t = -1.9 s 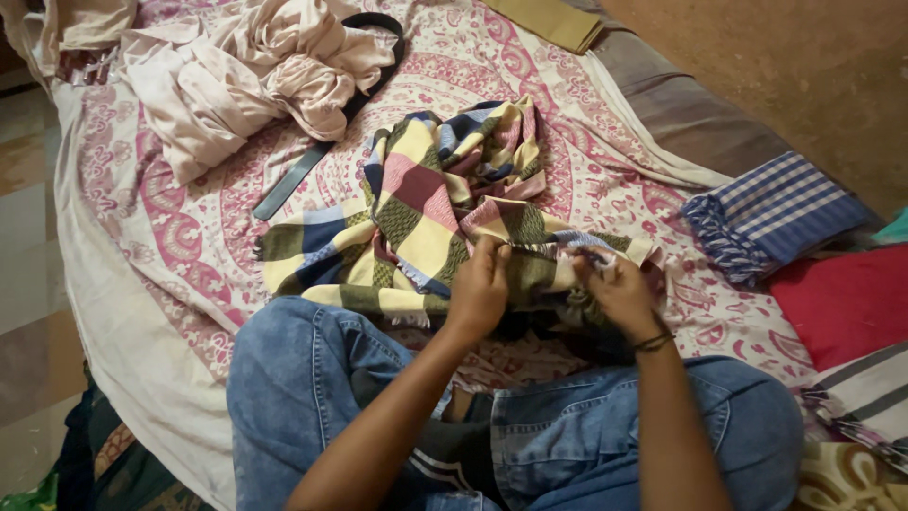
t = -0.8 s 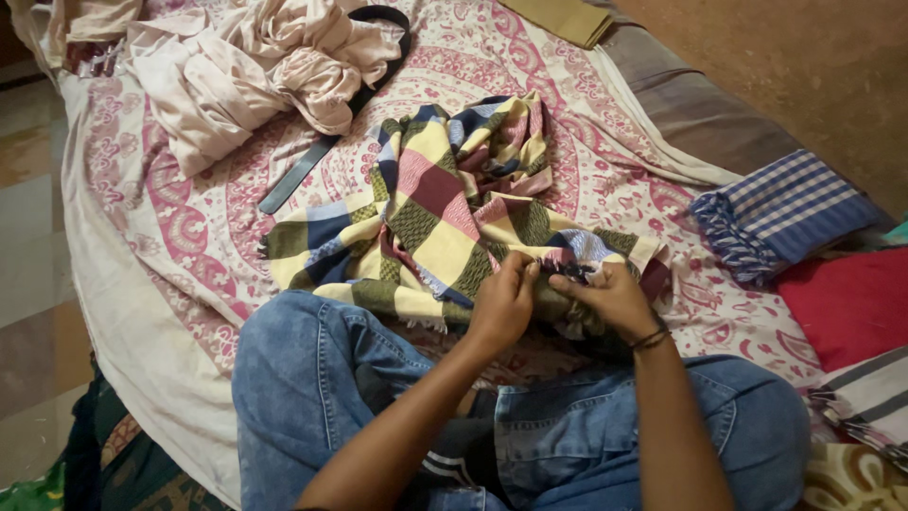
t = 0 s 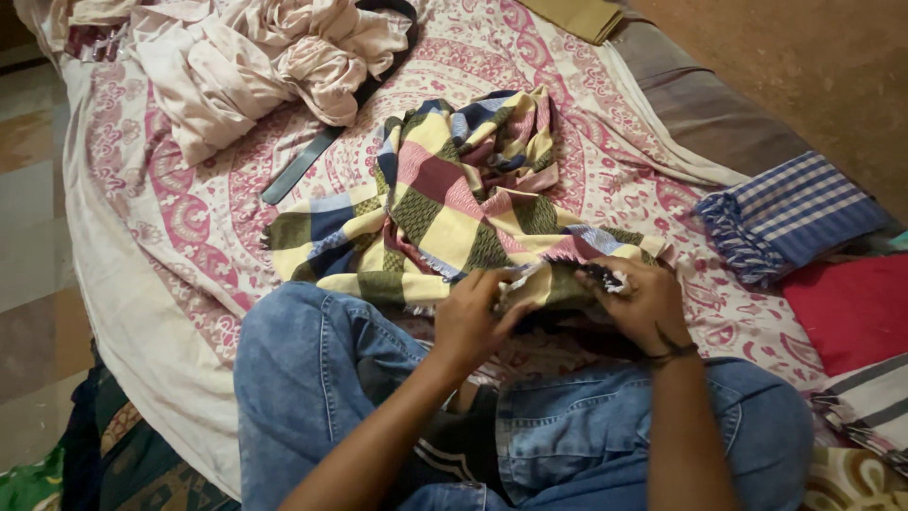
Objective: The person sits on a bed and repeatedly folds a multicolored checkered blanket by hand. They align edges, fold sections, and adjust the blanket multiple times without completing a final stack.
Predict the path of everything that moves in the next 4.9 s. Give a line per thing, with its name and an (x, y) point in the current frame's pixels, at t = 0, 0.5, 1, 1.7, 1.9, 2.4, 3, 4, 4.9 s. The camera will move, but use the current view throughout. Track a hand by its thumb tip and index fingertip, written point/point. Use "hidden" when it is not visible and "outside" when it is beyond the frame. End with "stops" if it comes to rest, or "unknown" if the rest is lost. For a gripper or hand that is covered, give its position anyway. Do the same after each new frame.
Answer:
left hand: (523, 302)/(510, 280) (502, 289)/(503, 275) (496, 297)/(499, 286) (479, 282)/(480, 273) (481, 280)/(475, 277) (483, 277)/(472, 279) (482, 275)/(458, 282) (488, 277)/(479, 264) (556, 288)/(551, 276)
right hand: (582, 280)/(593, 263) (591, 273)/(603, 258) (591, 274)/(603, 260) (595, 276)/(606, 263) (595, 276)/(604, 267) (590, 273)/(602, 275) (587, 275)/(607, 291) (577, 272)/(593, 283) (551, 303)/(551, 277)

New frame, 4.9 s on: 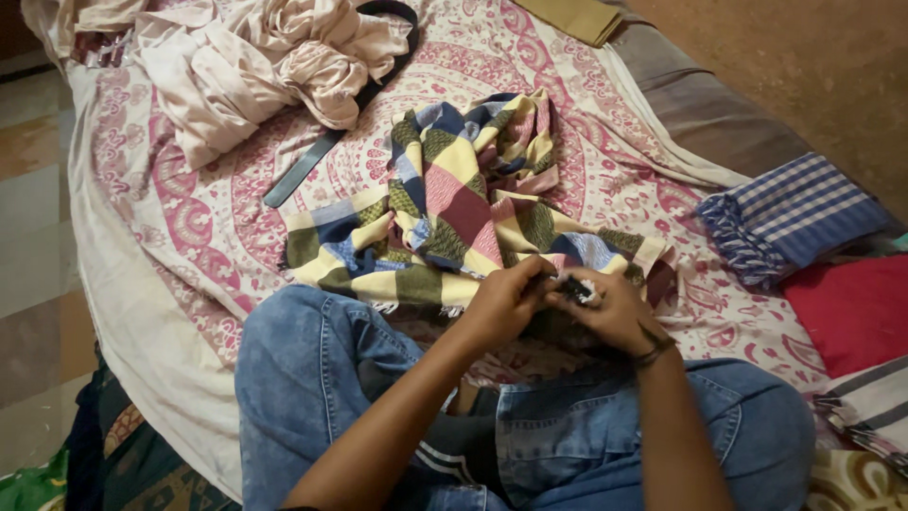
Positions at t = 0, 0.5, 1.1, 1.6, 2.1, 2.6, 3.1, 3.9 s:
left hand: (555, 287)/(550, 275) (495, 272)/(509, 248) (493, 297)/(501, 279) (473, 254)/(484, 233) (416, 205)/(416, 186) (379, 201)/(380, 184) (454, 271)/(432, 273) (510, 294)/(515, 289)
right hand: (551, 302)/(551, 277) (590, 280)/(599, 263) (647, 259)/(667, 253) (645, 265)/(663, 253) (649, 261)/(668, 252) (653, 257)/(673, 246) stops

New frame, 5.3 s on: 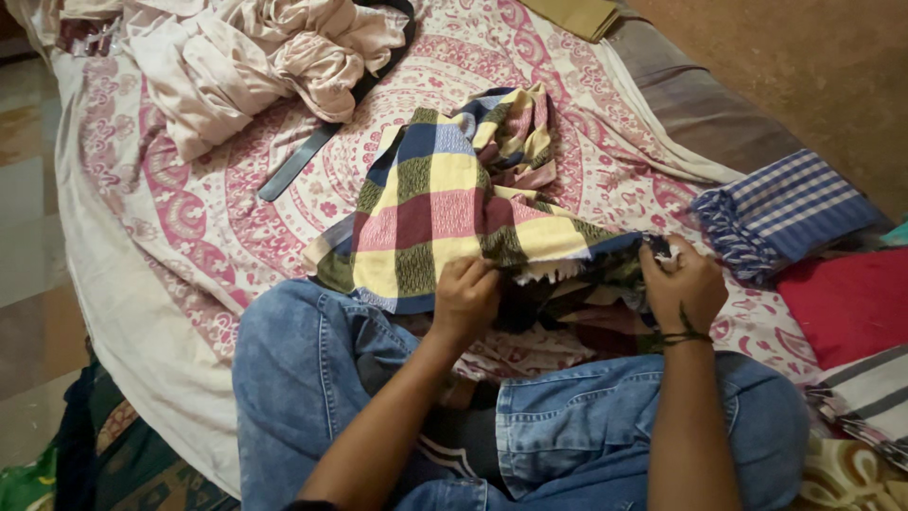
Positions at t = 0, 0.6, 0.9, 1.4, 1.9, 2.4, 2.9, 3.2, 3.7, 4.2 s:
left hand: (493, 283)/(496, 273) (441, 249)/(438, 249) (443, 250)/(440, 251) (443, 246)/(441, 249) (439, 248)/(436, 260) (446, 253)/(438, 258) (432, 252)/(426, 256) (435, 258)/(425, 251) (424, 277)/(452, 261) (476, 267)/(472, 261)
right hand: (641, 247)/(659, 241) (603, 277)/(615, 268) (601, 278)/(614, 274) (597, 280)/(612, 285) (589, 280)/(601, 287) (586, 276)/(613, 272) (590, 280)/(591, 267) (592, 275)/(595, 265) (576, 276)/(587, 272) (568, 277)/(582, 272)

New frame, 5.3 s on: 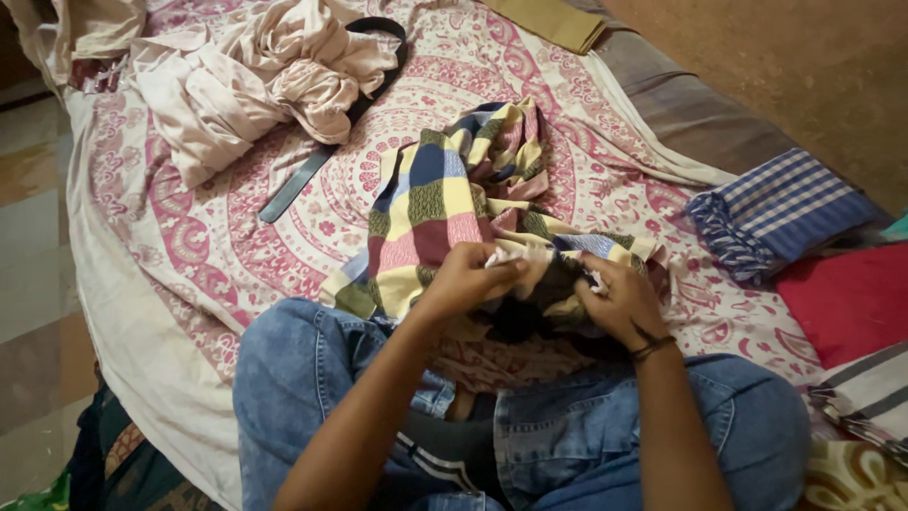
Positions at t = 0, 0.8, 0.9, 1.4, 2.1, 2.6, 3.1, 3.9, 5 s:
left hand: (520, 263)/(513, 276) (541, 266)/(530, 253) (542, 275)/(535, 263) (545, 284)/(525, 267) (468, 285)/(457, 263) (434, 284)/(433, 274) (446, 307)/(449, 300) (464, 289)/(465, 284) (481, 304)/(475, 294)
right hand: (573, 280)/(581, 257) (549, 298)/(566, 229) (554, 309)/(562, 241) (559, 285)/(566, 272) (621, 259)/(636, 255) (637, 261)/(655, 260) (635, 262)/(652, 256) stops

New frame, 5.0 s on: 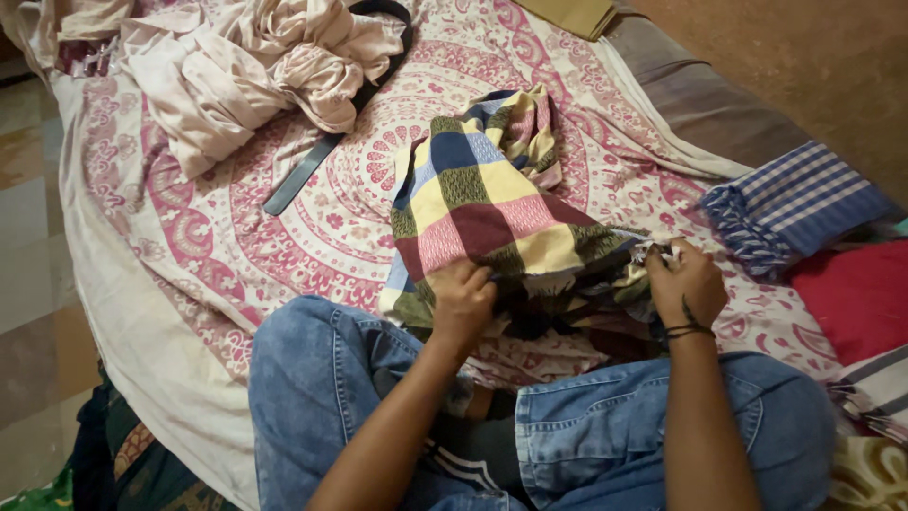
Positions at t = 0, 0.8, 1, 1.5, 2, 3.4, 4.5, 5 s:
left hand: (495, 296)/(490, 286) (467, 306)/(470, 298) (444, 276)/(444, 276) (426, 246)/(426, 249) (420, 240)/(415, 241) (407, 236)/(406, 235) (456, 271)/(443, 255) (461, 245)/(468, 226)
right hand: (648, 251)/(664, 244) (640, 256)/(653, 251) (635, 263)/(648, 251) (608, 274)/(631, 261) (605, 276)/(629, 266) (598, 272)/(603, 258) (581, 278)/(597, 267) (582, 280)/(595, 265)

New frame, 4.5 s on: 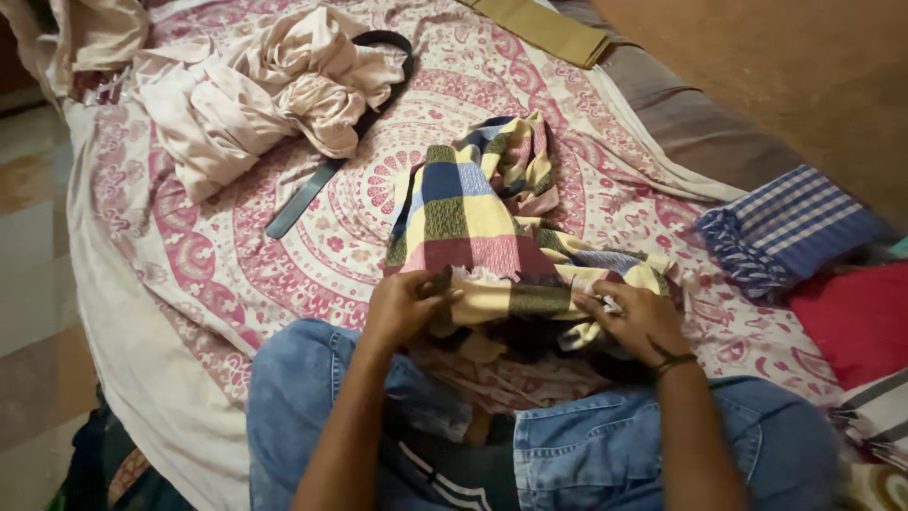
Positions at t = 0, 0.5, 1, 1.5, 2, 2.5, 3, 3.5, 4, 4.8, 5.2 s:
left hand: (454, 297)/(441, 281) (459, 272)/(465, 252) (498, 267)/(482, 262) (561, 295)/(563, 280) (516, 288)/(520, 273) (439, 297)/(447, 283) (474, 304)/(459, 322) (456, 289)/(462, 293) (445, 299)/(459, 298) (442, 332)/(443, 325) (446, 340)/(442, 331)
right hand: (578, 303)/(594, 291) (579, 304)/(592, 290) (575, 310)/(594, 296) (577, 321)/(566, 262) (592, 299)/(594, 281) (618, 290)/(626, 285) (614, 290)/(622, 284) (613, 293)/(621, 292) (613, 291)/(620, 288) (609, 295)/(614, 283) (605, 296)/(612, 283)

